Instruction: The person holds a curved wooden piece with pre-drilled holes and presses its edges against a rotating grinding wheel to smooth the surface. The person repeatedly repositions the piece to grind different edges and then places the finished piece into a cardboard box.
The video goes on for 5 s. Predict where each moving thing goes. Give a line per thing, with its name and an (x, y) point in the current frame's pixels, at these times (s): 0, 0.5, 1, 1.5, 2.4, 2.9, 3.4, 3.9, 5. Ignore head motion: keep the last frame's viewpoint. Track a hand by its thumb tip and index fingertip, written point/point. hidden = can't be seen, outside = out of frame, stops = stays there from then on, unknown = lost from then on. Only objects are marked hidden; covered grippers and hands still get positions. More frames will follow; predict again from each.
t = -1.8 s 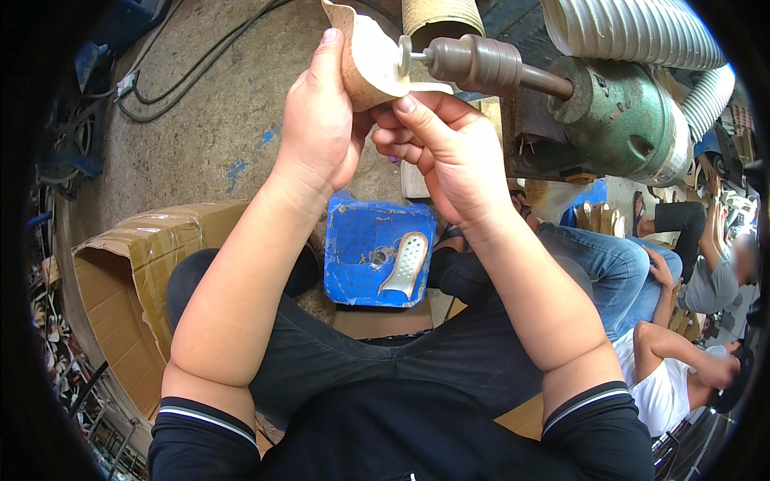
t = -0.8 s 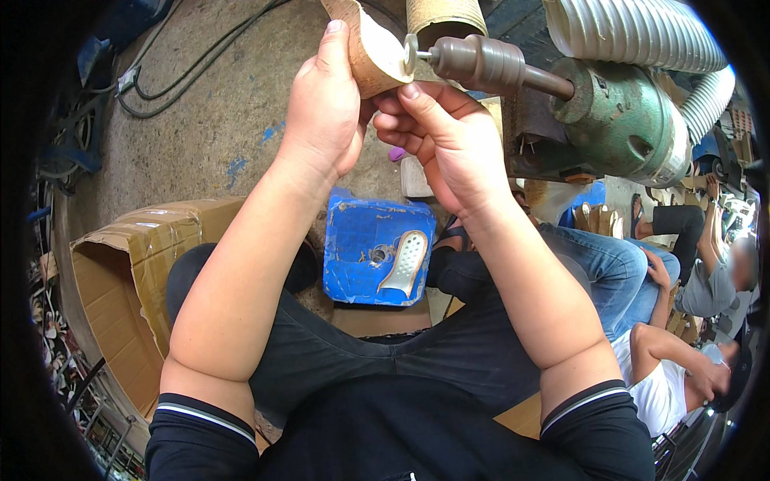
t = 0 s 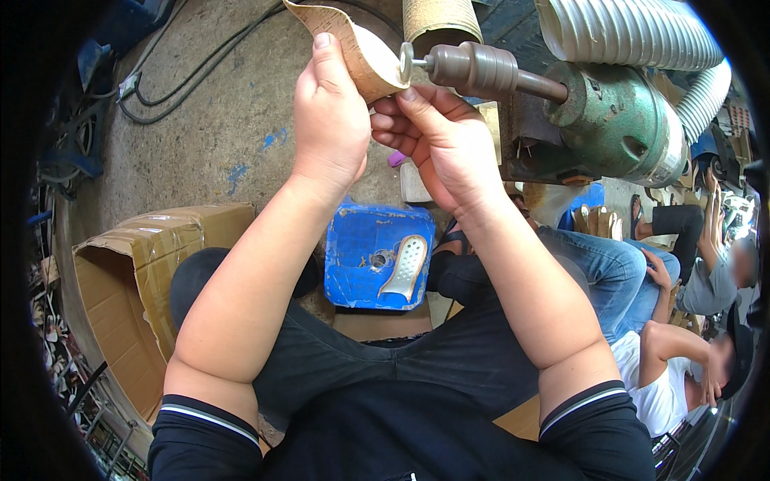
curved perforated wooden piece, white inside: (360, 53) (354, 60) (310, 98) (279, 121) (296, 189) (306, 198) (315, 213) (332, 214) (372, 173)
left hand: (315, 36)/(373, 51) (315, 45)/(365, 58) (280, 115)/(319, 86) (265, 157)/(297, 84) (257, 223)/(353, 131) (275, 230)/(354, 144) (280, 250)/(369, 161) (277, 205)/(356, 141) (310, 91)/(400, 106)
right hand: (410, 89)/(392, 91) (407, 96)/(386, 97) (383, 147)/(367, 139) (380, 181)/(360, 165) (380, 278)/(358, 209) (390, 288)/(366, 224) (397, 298)/(372, 234) (394, 298)/(376, 237) (398, 220)/(383, 158)

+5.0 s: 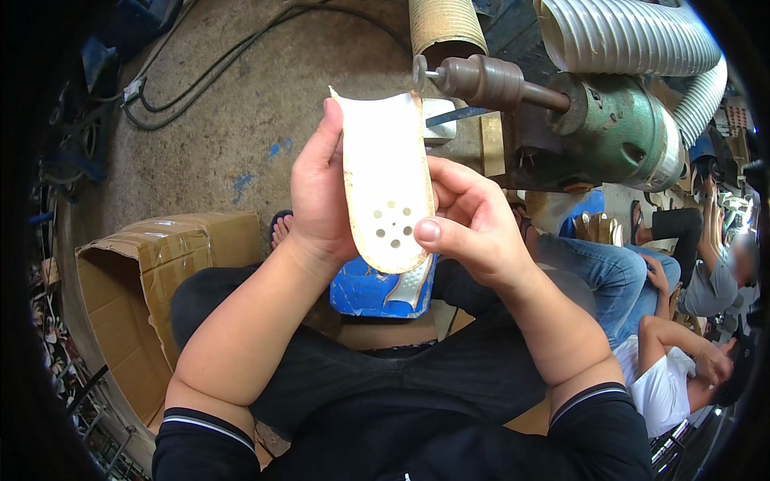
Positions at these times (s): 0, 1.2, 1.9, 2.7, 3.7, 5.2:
curved perforated wooden piece, white inside: (385, 180) (383, 159) (392, 193) (395, 216) (406, 226) (368, 277)
left hand: (324, 100)/(412, 116) (325, 85)/(408, 97) (353, 129)/(411, 137) (305, 120)/(425, 147) (306, 124)/(447, 163) (369, 114)/(387, 134)
right hand: (412, 226)/(395, 167) (411, 198)/(395, 142) (408, 250)/(390, 212) (422, 282)/(418, 246) (426, 300)/(422, 256) (423, 260)/(407, 256)

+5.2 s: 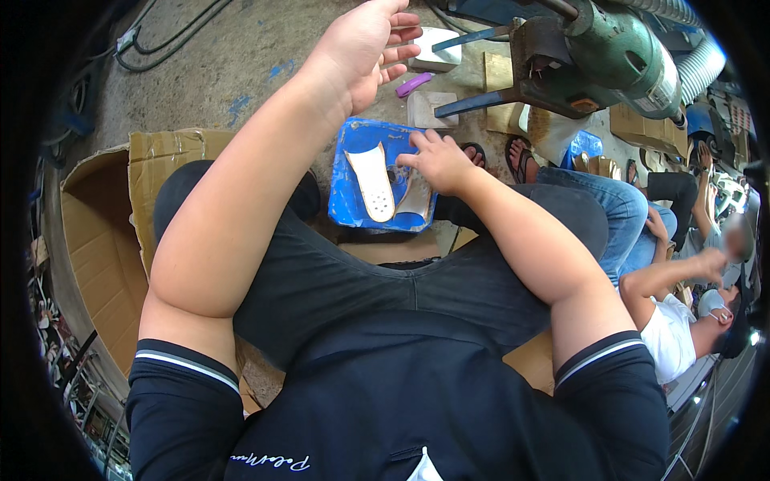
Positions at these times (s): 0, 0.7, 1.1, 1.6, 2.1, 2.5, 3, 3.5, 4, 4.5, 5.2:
curved perforated wooden piece, white inside: (372, 183) (372, 183) (372, 183) (390, 157) (384, 253) (366, 212) (354, 188) (352, 208) (401, 237) (410, 245) hidden
curved perforated wooden piece, white inside: (416, 195) (438, 194) (474, 166) (446, 153) (415, 197) (366, 143) (346, 123) (365, 137) (433, 182) (434, 183) (431, 166)
thin rubber band: hidden hidden hidden hidden hidden (423, 180) (428, 154) (435, 118) hidden hidden hidden
left hand: (397, 0)/(410, 23) (410, 38)/(398, 59) (374, 175)/(348, 176) (368, 123)/(370, 118) (399, 140)/(413, 144) (371, 134)/(370, 123) (347, 109)/(354, 108) (362, 131)/(348, 110) (449, 168)/(414, 135) (419, 139)/(426, 133) (426, 184)/(416, 141)
right hand: (428, 171)/(411, 167) (451, 168)/(454, 172) (494, 159)/(488, 152) (479, 173)/(458, 153) (429, 158)/(420, 127) (416, 112)/(420, 114) (399, 182)/(400, 182) (432, 141)/(430, 142) (454, 174)/(446, 168) (449, 191)/(450, 184) (444, 309)/(423, 294)

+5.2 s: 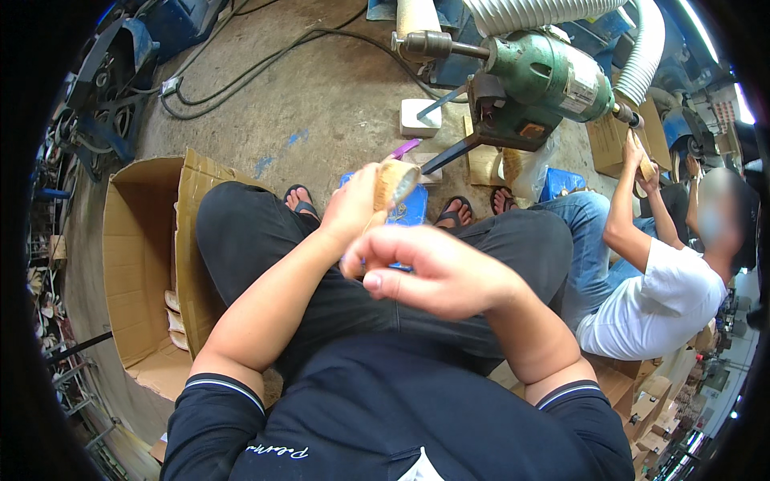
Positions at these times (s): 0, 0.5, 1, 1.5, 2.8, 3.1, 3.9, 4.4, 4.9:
curved perforated wooden piece, white inside: hidden hidden (145, 279) (178, 299) hidden hidden hidden hidden hidden
curved perforated wooden piece, white inside: (395, 186) (378, 208) (121, 264) (187, 276) hidden hidden hidden hidden hidden
curved perforated wooden piece, white inside: hidden hidden hidden hidden (477, 323) (468, 324) (604, 288) (369, 222) (364, 213)
curved perforated wooden piece, white inside: hidden hidden hidden hidden hidden hidden (582, 273) (382, 206) (375, 213)
left hand: (396, 205)/(388, 175) (378, 235)/(372, 179) (115, 263)/(122, 255) (181, 281)/(182, 282) (152, 143)/(150, 127) (285, 196)/(292, 178) (398, 184)/(398, 165) (353, 162)/(336, 161) (368, 161)/(345, 160)
right hand: (383, 255)/(371, 249) (420, 189)/(407, 193) (434, 173)/(419, 176) (435, 192)/(430, 197) (484, 317)/(483, 319) (480, 318)/(475, 318) (583, 289)/(604, 281) (362, 215)/(369, 215) (354, 236)/(386, 207)

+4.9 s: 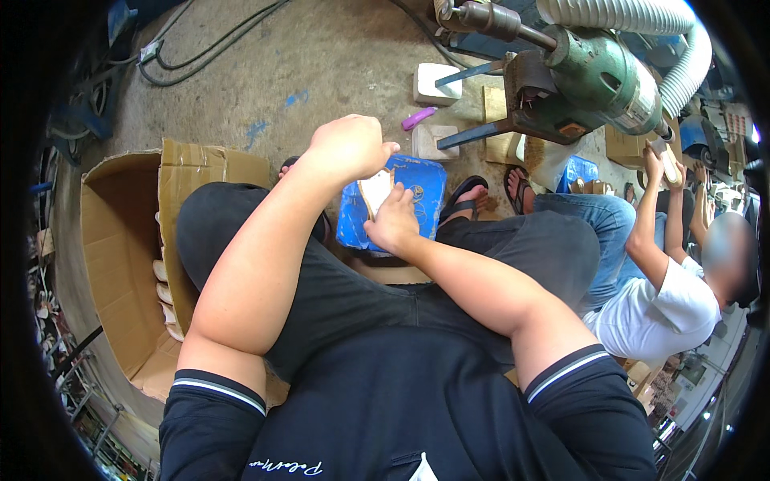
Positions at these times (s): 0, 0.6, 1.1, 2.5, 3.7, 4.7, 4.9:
curved perforated wooden piece, white inside: (377, 195) (411, 114) (415, 95) (439, 69) (425, 47) (416, 53) (421, 62)
left hand: (392, 147)/(362, 141) (406, 89)/(410, 105) (388, 61)/(414, 66) (385, 21)/(435, 31) (382, 8)/(424, 13) (385, 15)/(419, 26) (390, 22)/(425, 32)
right hand: (365, 221)/(401, 188) (397, 122)/(420, 99) (427, 112)/(424, 74) (466, 86)/(436, 60) (445, 64)/(423, 45) (437, 67)/(418, 56) (440, 77)/(420, 64)

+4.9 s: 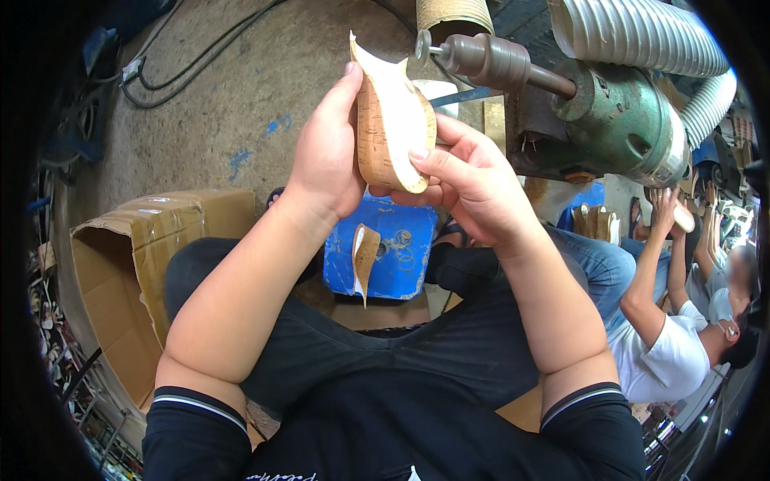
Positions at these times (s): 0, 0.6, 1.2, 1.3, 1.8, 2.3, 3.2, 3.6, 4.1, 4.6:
curved perforated wooden piece, white inside: (392, 123) (387, 96) (389, 88) (388, 85) (384, 76) (384, 67) (389, 49) (386, 47) (385, 56) (388, 47)
left hand: (350, 67)/(401, 73) (348, 45)/(399, 60) (356, 34)/(401, 47) (356, 33)/(401, 46) (350, 28)/(395, 36) (347, 17)/(392, 28) outside/(397, 14) (341, 1)/(384, 12) (342, 21)/(392, 39) (345, 12)/(391, 29)
right hand: (412, 155)/(392, 123) (403, 174)/(394, 108) (389, 167)/(396, 96) (387, 165)/(394, 95) (383, 150)/(387, 87) (383, 128)/(385, 89) (402, 91)/(388, 71) (399, 96)/(386, 76) (410, 104)/(391, 82) (410, 93)/(392, 73)

